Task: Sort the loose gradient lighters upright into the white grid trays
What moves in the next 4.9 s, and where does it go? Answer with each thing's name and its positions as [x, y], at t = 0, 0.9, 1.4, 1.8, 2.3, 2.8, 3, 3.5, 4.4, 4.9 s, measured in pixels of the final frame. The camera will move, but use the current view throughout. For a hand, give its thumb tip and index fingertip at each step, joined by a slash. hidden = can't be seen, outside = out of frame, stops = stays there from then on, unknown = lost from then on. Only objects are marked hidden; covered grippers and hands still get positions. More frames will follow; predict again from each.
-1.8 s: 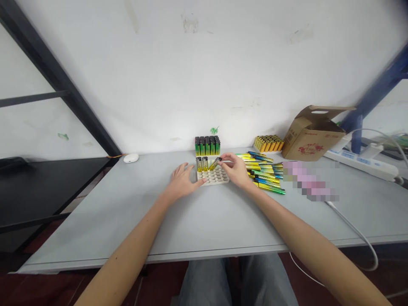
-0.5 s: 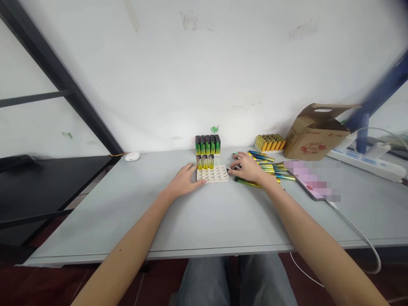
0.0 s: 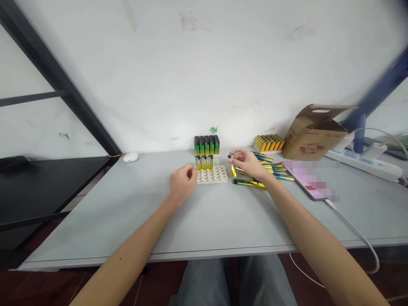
yellow gradient lighter: [233, 166] [202, 174] [199, 175] [200, 176] [201, 177] [198, 178] [199, 178] [201, 179] [206, 178] [208, 176]
left hand: [196, 168]/[193, 177] [208, 169]/[209, 169] [198, 161]/[203, 175] [199, 162]/[204, 176] [199, 163]/[204, 176] [199, 168]/[201, 175] [200, 170]/[201, 175] [202, 168]/[205, 177] [210, 170]/[211, 175] [216, 179]/[218, 176]
right hand: [229, 160]/[230, 157] [244, 144]/[221, 149] [241, 145]/[221, 150] [242, 145]/[221, 150] [244, 145]/[223, 151] [243, 146]/[223, 152] [242, 146]/[223, 151] [242, 146]/[223, 152] [233, 149]/[223, 155] [214, 170]/[210, 164]

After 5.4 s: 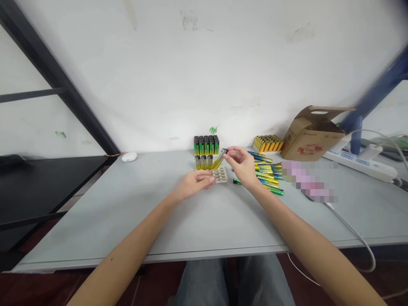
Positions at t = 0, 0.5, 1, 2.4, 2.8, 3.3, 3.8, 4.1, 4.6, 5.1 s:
yellow gradient lighter: hidden hidden hidden [229, 164] [215, 172] [205, 175] [197, 173] [197, 175] stops
left hand: [214, 179]/[215, 174] [210, 176]/[210, 177] [217, 192]/[220, 181] [214, 189]/[217, 178] [219, 183]/[219, 182] [210, 178]/[211, 179] [194, 161]/[198, 176] [196, 164]/[199, 175] [197, 165]/[201, 176] [198, 165]/[201, 178]
right hand: [225, 157]/[227, 152] [222, 161]/[221, 156] [222, 159]/[220, 154] [229, 158]/[227, 154] [217, 169]/[217, 165] [239, 147]/[217, 153] [245, 145]/[221, 151] [247, 144]/[226, 150] stops

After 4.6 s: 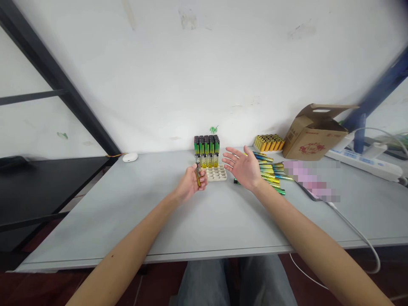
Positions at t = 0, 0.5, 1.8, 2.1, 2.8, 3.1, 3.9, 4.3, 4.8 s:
yellow gradient lighter: [198, 176] [200, 177] [212, 179] [219, 164] [225, 159] [223, 160] stops
left hand: [197, 165]/[201, 176] [198, 165]/[201, 178] [215, 180]/[219, 182] [213, 175]/[218, 177] [212, 186]/[217, 184] [213, 186]/[217, 183] [212, 187]/[218, 179] [211, 187]/[217, 176] [212, 188]/[216, 177]
right hand: [244, 145]/[228, 149] [245, 145]/[229, 149] [213, 175]/[210, 167] [223, 162]/[226, 154] [229, 158]/[229, 152] [226, 158]/[226, 153] [230, 162]/[227, 153] [238, 168]/[229, 161] [233, 166]/[232, 165]

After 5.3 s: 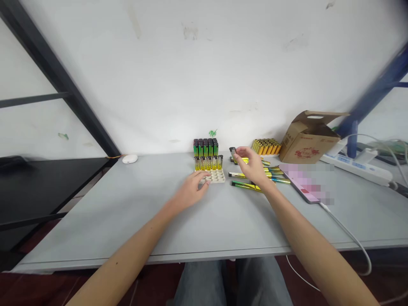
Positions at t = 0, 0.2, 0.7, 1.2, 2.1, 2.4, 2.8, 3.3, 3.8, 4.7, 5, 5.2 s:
yellow gradient lighter: [235, 156] [221, 167] [208, 175] [201, 176] [198, 181] [198, 181] [197, 180] [199, 181] [199, 179] [204, 179] [207, 172] [205, 167]
left hand: [209, 182]/[212, 177] [213, 181]/[213, 174] [216, 182]/[217, 184] [204, 171]/[209, 177] [199, 171]/[200, 178] [198, 169]/[200, 179] [197, 171]/[199, 178] [199, 171]/[201, 179] [198, 170]/[204, 177] [211, 180]/[209, 182] [206, 175]/[202, 168] [196, 173]/[186, 161]
right hand: [235, 156]/[234, 152] [225, 163]/[222, 153] [218, 169]/[213, 162] [228, 157]/[220, 162] [230, 156]/[220, 163] [230, 156]/[220, 163] [229, 156]/[220, 164] [232, 155]/[220, 163] [234, 154]/[220, 162] [209, 174]/[208, 170] [210, 168]/[210, 164] [211, 164]/[211, 161]

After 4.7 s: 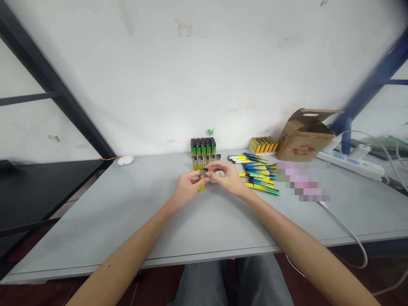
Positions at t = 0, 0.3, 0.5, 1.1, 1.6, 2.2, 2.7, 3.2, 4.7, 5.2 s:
yellow gradient lighter: [203, 179] [205, 172] [203, 166] [195, 167] stops
yellow gradient lighter: hidden hidden hidden hidden [235, 158] [236, 160] [232, 163] [213, 177] [197, 180] [198, 181]
left hand: [210, 180]/[207, 182] [204, 175]/[200, 168] [194, 173]/[184, 161] [199, 182]/[194, 172] [199, 182]/[195, 172] [197, 177]/[191, 177] [211, 186]/[211, 189] [219, 187]/[219, 186] [197, 170]/[200, 179] [197, 169]/[201, 180]
right hand: [208, 174]/[206, 170] [208, 167]/[208, 164] [209, 163]/[209, 160] [202, 166]/[195, 163] [230, 160]/[223, 155] [234, 159]/[233, 153] [230, 156]/[222, 153] [213, 171]/[199, 168] [227, 165]/[223, 166] [226, 166]/[223, 167]

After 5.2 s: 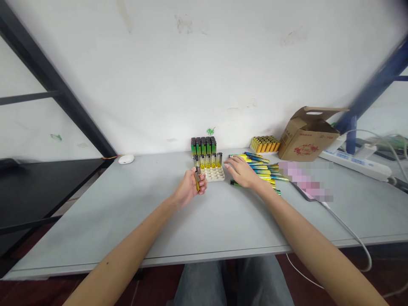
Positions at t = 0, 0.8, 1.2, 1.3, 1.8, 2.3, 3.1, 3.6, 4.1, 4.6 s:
yellow gradient lighter: [198, 180] [207, 179] [208, 170] [209, 162] [205, 164] stops
yellow gradient lighter: hidden hidden hidden hidden hidden hidden [239, 159] [234, 162] [233, 164] [233, 167]
left hand: [197, 168]/[200, 180] [213, 181]/[216, 182] [203, 173]/[206, 173] [193, 167]/[195, 167] [197, 178]/[190, 171] [197, 179]/[191, 172] [197, 179]/[191, 174] stops
right hand: [226, 165]/[223, 166] [212, 173]/[207, 168] [212, 165]/[214, 159] [214, 159]/[216, 154] [209, 163]/[208, 159] [206, 162]/[201, 158] [238, 159]/[236, 156] [235, 164]/[232, 160] [236, 165]/[232, 161] [236, 168]/[231, 164]

